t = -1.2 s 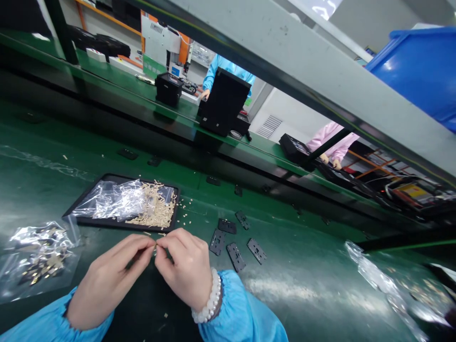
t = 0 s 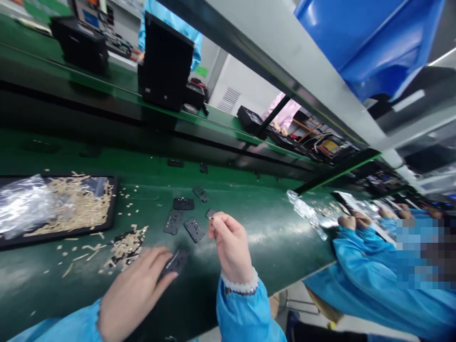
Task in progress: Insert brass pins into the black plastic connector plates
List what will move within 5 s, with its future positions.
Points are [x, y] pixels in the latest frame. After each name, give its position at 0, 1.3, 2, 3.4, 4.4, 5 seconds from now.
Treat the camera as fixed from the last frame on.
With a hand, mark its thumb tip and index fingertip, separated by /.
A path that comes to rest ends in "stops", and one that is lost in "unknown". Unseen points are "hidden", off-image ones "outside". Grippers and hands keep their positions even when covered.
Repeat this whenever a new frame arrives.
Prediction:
black plastic connector plate: [173, 265] [107, 296] [80, 295] [83, 293] [103, 284] [112, 278]
small brass pin: [209, 216] [134, 270] [109, 309] [94, 313] [99, 312] hidden
left hand: [169, 265]/[169, 253] [102, 269]/[117, 251] [101, 266]/[85, 265] [94, 257]/[91, 264] [97, 281]/[100, 282] [102, 302]/[105, 310]
right hand: [205, 218]/[207, 230] [133, 272]/[138, 280] [105, 304]/[120, 314] [100, 316]/[107, 322] [103, 312]/[113, 315] [112, 310]/[120, 318]

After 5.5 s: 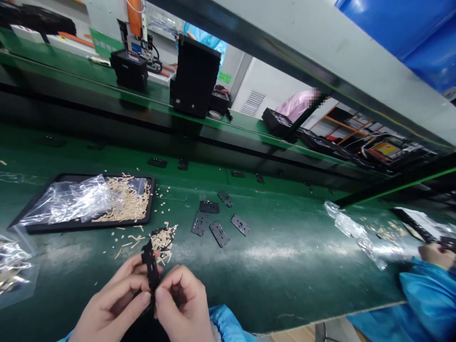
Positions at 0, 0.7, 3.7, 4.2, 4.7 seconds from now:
black plastic connector plate: [151, 270] [149, 270] [138, 273] [158, 265] [156, 273]
right hand: [153, 285]/[157, 299] [147, 292]/[153, 301] [153, 298]/[145, 294] [164, 269]/[158, 270] [151, 289]/[163, 291]

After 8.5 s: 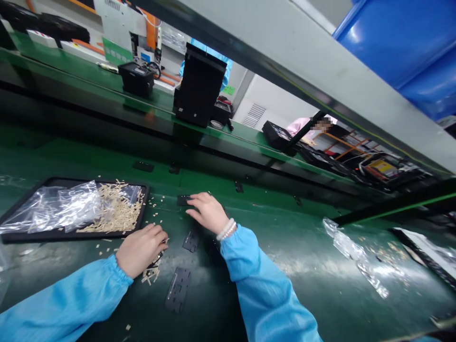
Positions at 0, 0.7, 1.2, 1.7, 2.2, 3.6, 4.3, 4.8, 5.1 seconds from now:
small brass pin: hidden [163, 244] [144, 249] [143, 257] [131, 265] [88, 251] [90, 237] [96, 231] [105, 233]
left hand: [165, 237]/[165, 243] [155, 241]/[160, 244] [142, 237]/[142, 239] [141, 256]/[146, 254] [124, 273]/[129, 271] [83, 253]/[90, 253] [74, 241]/[78, 243] [82, 234]/[83, 236] [92, 238]/[96, 235]
right hand: [186, 212]/[185, 206] [170, 248]/[163, 249] [139, 251]/[137, 260] [146, 262]/[141, 267] [139, 264]/[132, 269] [90, 246]/[86, 253] [99, 233]/[100, 236] [108, 227]/[106, 234] [108, 237]/[105, 243]

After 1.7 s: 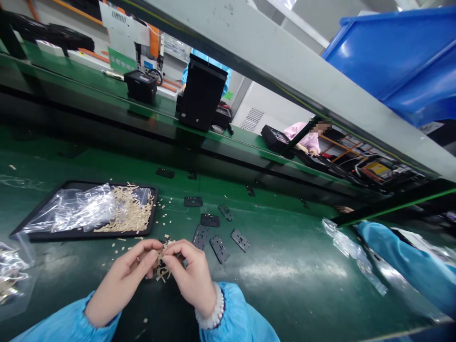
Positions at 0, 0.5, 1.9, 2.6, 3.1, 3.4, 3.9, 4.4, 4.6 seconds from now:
small brass pin: [160, 254] [152, 260] [114, 246] [113, 234] [118, 230] [125, 231] [148, 217] [191, 236] [217, 248]
left hand: [159, 252]/[161, 251] [148, 266]/[151, 265] [110, 248]/[114, 249] [101, 238]/[102, 240] [107, 232]/[106, 234] [117, 234]/[118, 233] [141, 224]/[138, 227] [187, 242]/[184, 240] [191, 305]/[203, 272]
right hand: [163, 257]/[159, 262] [159, 259]/[152, 264] [116, 242]/[111, 248] [122, 230]/[122, 233] [127, 226]/[126, 233] [126, 235]/[124, 240] [150, 221]/[146, 219] [195, 233]/[195, 241] [219, 247]/[220, 254]

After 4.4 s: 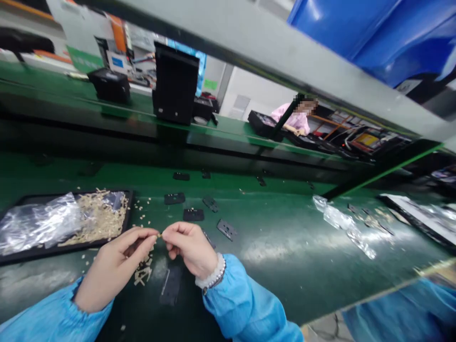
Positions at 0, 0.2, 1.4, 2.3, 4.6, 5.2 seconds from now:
black plastic connector plate: [170, 286] [170, 291] [105, 287] [107, 286] [102, 284] [123, 284]
small brass pin: [160, 236] [188, 244] [109, 313] [110, 310] [113, 304] [124, 296]
left hand: [155, 243]/[156, 240] [173, 304]/[183, 270] [117, 273]/[111, 272] [119, 268]/[110, 273] [107, 271]/[102, 277] [130, 284]/[130, 271]
right hand: [159, 232]/[165, 240] [189, 243]/[193, 250] [106, 311]/[119, 318] [105, 307]/[123, 316] [115, 320]/[109, 330] [116, 304]/[110, 297]

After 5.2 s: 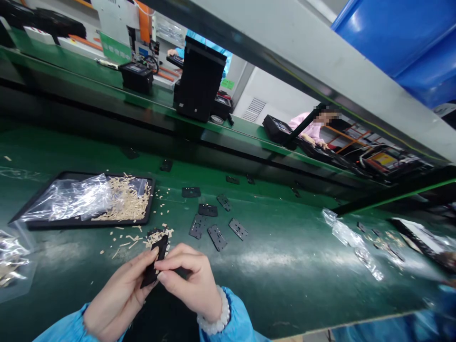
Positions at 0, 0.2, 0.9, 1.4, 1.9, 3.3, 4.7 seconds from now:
black plastic connector plate: [155, 261] [154, 261] [162, 249] hidden hidden hidden hidden
small brass pin: hidden hidden hidden hidden hidden [158, 232] [125, 228]
left hand: [156, 263]/[159, 251] [156, 257]/[160, 251] [166, 241]/[160, 245] unknown
right hand: [155, 276]/[149, 270] [156, 274]/[149, 270] [166, 265]/[171, 253] [229, 174]/[230, 174] unknown

